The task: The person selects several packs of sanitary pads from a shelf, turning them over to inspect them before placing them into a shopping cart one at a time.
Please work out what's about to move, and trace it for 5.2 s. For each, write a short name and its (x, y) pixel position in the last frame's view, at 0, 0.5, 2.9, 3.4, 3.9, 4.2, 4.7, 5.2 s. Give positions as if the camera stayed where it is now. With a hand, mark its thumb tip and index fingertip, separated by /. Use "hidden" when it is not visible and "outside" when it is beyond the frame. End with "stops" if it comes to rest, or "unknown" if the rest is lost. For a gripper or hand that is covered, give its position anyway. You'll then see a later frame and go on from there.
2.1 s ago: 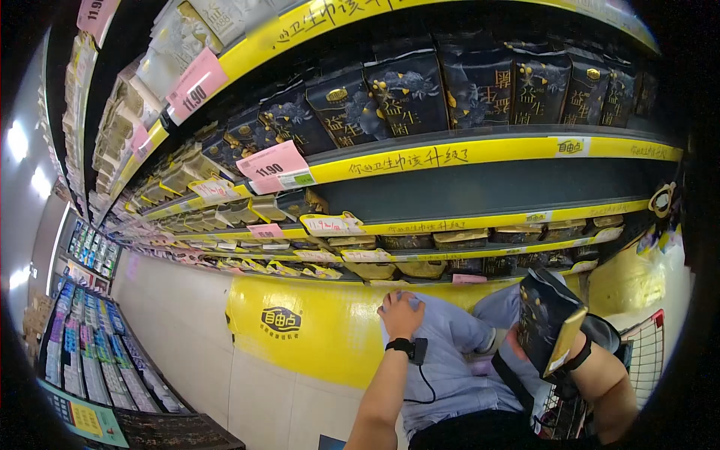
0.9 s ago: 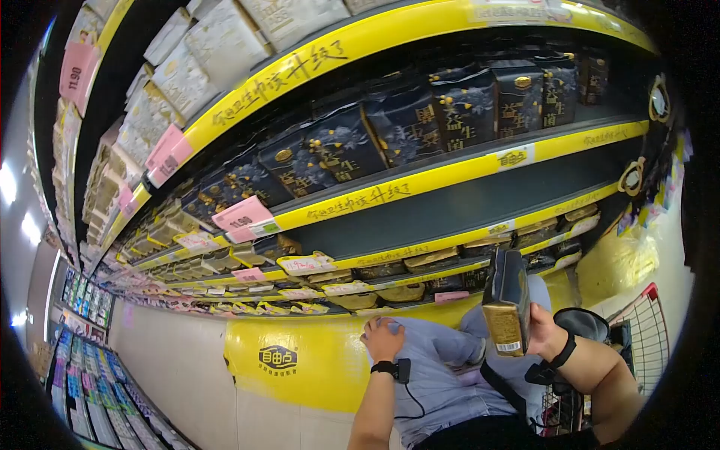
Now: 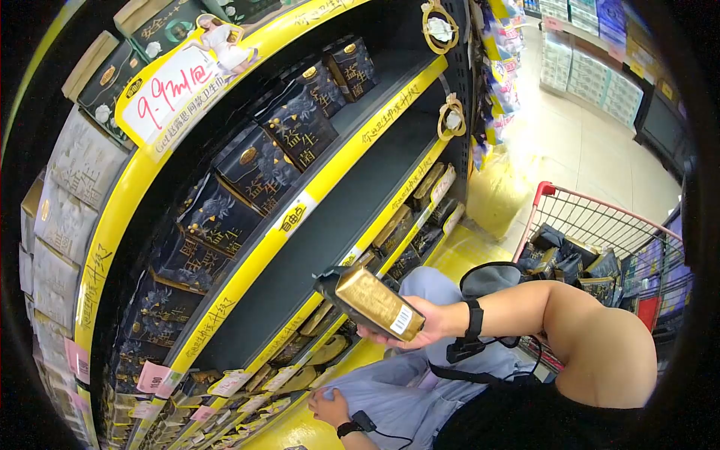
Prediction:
black and gold sanitary pad pack: (369, 304) (559, 215) hidden hidden hidden hidden hidden hidden
black and gold sanitary pad pack: (351, 67) (351, 67) (411, 153) (372, 277) (367, 276) (367, 274) (378, 277) (379, 289)
black smartphone: hidden hidden hidden hidden hidden outside outside (341, 402)
left hand: (337, 393)/(326, 392) (337, 392)/(327, 392) (423, 446)/(420, 443) outside outside outside outside (372, 421)/(332, 398)
right hand: (384, 296)/(355, 316) (490, 225)/(461, 278) (417, 208)/(415, 169) (383, 326)/(369, 289) (381, 324)/(368, 293) (382, 314)/(373, 295) (400, 297)/(369, 299) (401, 285)/(366, 303)

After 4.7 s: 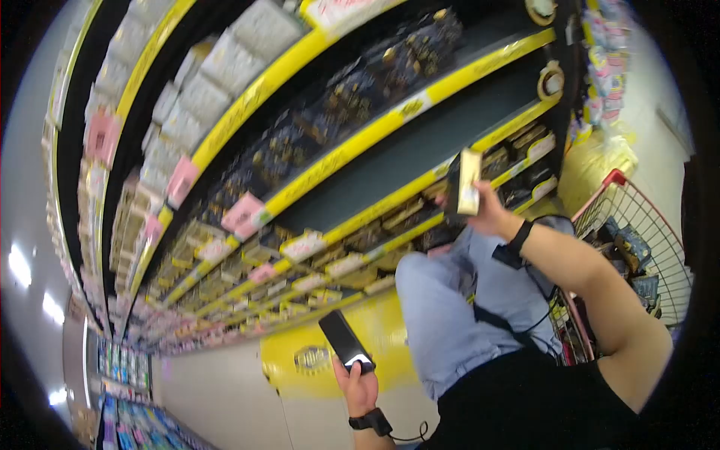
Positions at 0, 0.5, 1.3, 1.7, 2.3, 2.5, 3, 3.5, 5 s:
black and gold sanitary pad pack: (464, 187) (460, 183) (449, 209) (450, 210) (452, 210) (452, 209) (449, 211) (452, 205) (459, 224)
black smartphone: (345, 342) (395, 263) (404, 240) (403, 266) (403, 293) (401, 337) (424, 376) (422, 373) hidden
left hand: (357, 362)/(341, 346) (411, 287)/(390, 258) (412, 256)/(397, 235) (379, 272)/(400, 255) (379, 291)/(407, 283) (403, 337)/(409, 332) (425, 386)/(419, 372) (436, 373)/(414, 364) (432, 373)/(427, 360)
right hand: (473, 183)/(450, 183) (477, 178)/(447, 187) (461, 192)/(430, 211) (459, 188)/(432, 204) (460, 193)/(433, 198) (463, 193)/(436, 200) (461, 193)/(435, 201) (465, 186)/(445, 196) (473, 206)/(453, 212)

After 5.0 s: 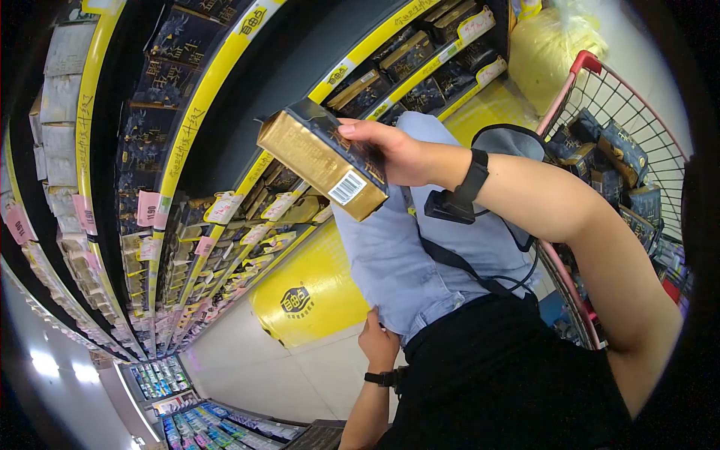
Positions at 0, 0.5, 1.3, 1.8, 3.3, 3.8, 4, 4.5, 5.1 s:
black and gold sanitary pad pack: (324, 159) (324, 167) (332, 128) (329, 121) hidden (626, 153) stops
left hand: (385, 321)/(375, 308) (393, 335)/(379, 327) (389, 309)/(371, 297) (386, 306)/(372, 296) unknown
right hand: (337, 126)/(314, 142) (334, 139)/(315, 150) (349, 99)/(323, 119) (352, 97)/(322, 114) unknown

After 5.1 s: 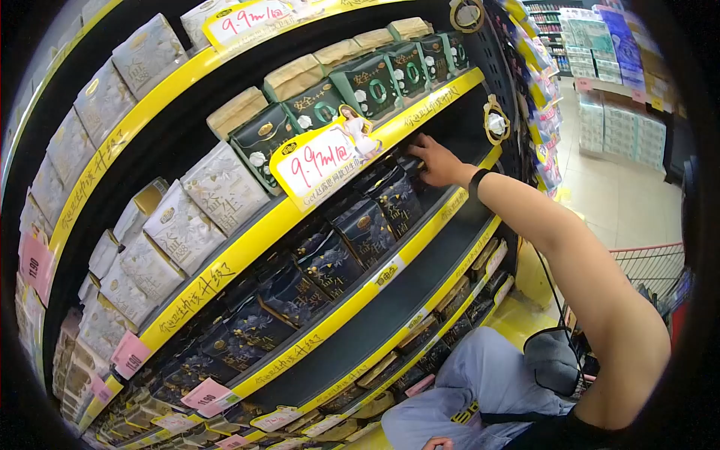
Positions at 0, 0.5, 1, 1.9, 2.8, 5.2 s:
black and gold sanitary pad pack: (409, 166) (488, 224) (455, 404) (450, 399) (449, 396) hidden
left hand: (447, 445)/(448, 446) (487, 427)/(485, 426) (435, 407)/(463, 390) (432, 417)/(462, 388) (434, 406)/(445, 389) (500, 353)/(498, 342)
right hand: (426, 172)/(408, 150) (493, 245)/(501, 216) (470, 381)/(448, 380) (474, 398)/(427, 371) (474, 397)/(425, 369) (446, 392)/(443, 380)

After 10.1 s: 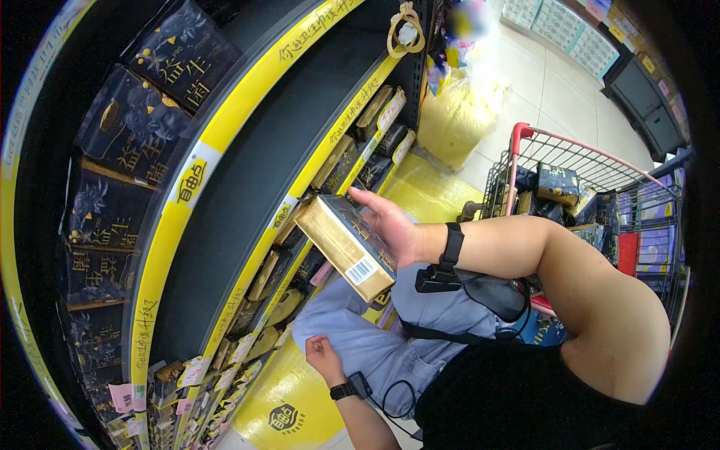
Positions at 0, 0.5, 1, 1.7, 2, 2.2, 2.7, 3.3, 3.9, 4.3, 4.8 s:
black and gold sanitary pad pack: (345, 246) (347, 243) (347, 241) (346, 229) (582, 162) (625, 199) hidden hidden hidden hidden hidden
black and gold sanitary pad pack: hidden hidden hidden hidden hidden hidden hidden hidden outside (202, 13) (203, 6)
right hand: (352, 187)/(321, 227) (354, 185)/(322, 227) (357, 182)/(322, 224) (356, 178)/(323, 207) (533, 110)/(532, 132) (509, 126)/(486, 177) (413, 76)/(413, 107) outside (210, 9)/(231, 8) (226, 23)/(218, 2) (227, 30)/(207, 4)

